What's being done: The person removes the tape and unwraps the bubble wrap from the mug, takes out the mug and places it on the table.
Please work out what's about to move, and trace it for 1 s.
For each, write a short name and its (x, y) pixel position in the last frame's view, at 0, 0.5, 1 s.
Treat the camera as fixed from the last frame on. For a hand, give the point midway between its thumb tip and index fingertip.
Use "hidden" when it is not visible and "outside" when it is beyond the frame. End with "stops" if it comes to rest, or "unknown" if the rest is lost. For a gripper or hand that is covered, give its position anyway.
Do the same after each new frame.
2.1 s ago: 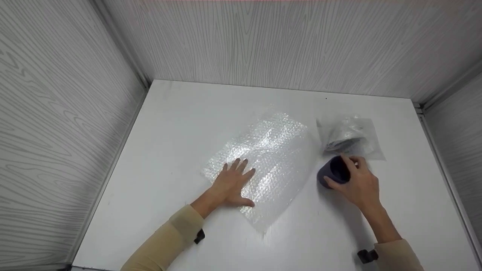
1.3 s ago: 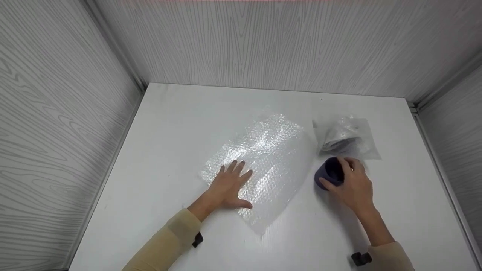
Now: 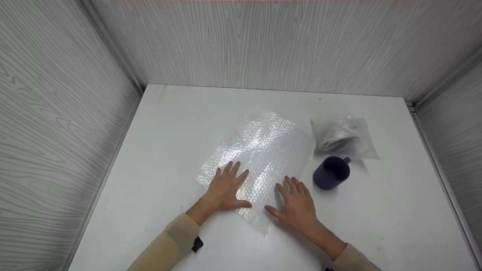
clear bubble wrap sheet: (257, 166) (246, 160) (231, 155)
left hand: (247, 184) (242, 180) (231, 175)
right hand: (269, 192) (262, 197) (255, 195)

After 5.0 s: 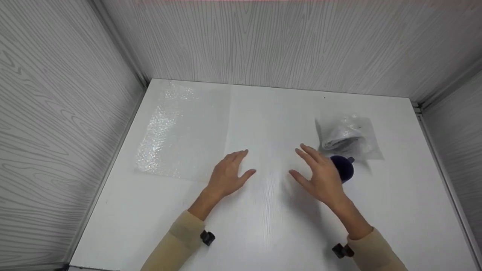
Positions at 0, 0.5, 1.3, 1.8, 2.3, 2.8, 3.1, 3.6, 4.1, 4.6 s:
dark blue mug: (339, 169) (339, 169) (334, 172) (357, 181) (380, 185) (381, 185) stops
left hand: (248, 157) (302, 167) (322, 169) (343, 176) (366, 183) (366, 183) (350, 167) (323, 143) (329, 137) (329, 136)
right hand: (289, 157) (332, 162) (331, 164) (355, 171) (379, 176) (380, 177) (376, 165) (357, 139) (357, 133) (356, 131)

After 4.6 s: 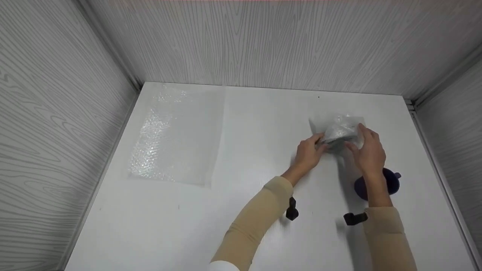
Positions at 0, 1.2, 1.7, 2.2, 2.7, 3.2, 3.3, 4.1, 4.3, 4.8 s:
bubble-wrapped mug: (339, 132) (328, 133) (321, 134) (313, 138) (302, 142) (293, 149) (291, 150) (285, 156) stops
left hand: (323, 136) (310, 138) (303, 140) (293, 142) (284, 147) (274, 154) (273, 156) (267, 160) (269, 157) (277, 158)
right hand: (349, 130) (338, 132) (329, 134) (321, 137) (312, 142) (302, 148) (301, 149) (294, 156) (298, 152) (288, 148)

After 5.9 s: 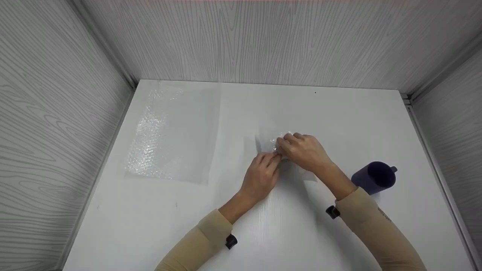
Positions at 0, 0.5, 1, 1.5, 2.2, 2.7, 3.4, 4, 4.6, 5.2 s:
left hand: (277, 158) (276, 158) (274, 156) (267, 144) (269, 146) (273, 140) (270, 140) (269, 151) stops
right hand: (277, 142) (277, 145) (276, 143) (277, 142) (277, 142) (281, 143) (282, 142) (287, 140) (294, 138) (305, 137)

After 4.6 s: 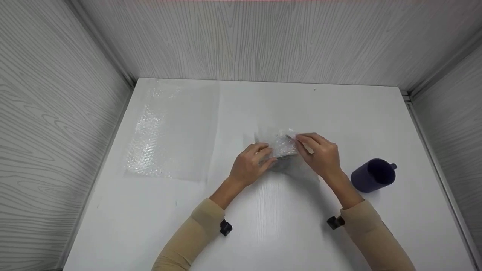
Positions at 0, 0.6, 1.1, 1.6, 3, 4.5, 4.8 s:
right hand: (293, 135) (304, 134) (316, 135) (329, 136) (346, 142) (294, 150) (293, 151)

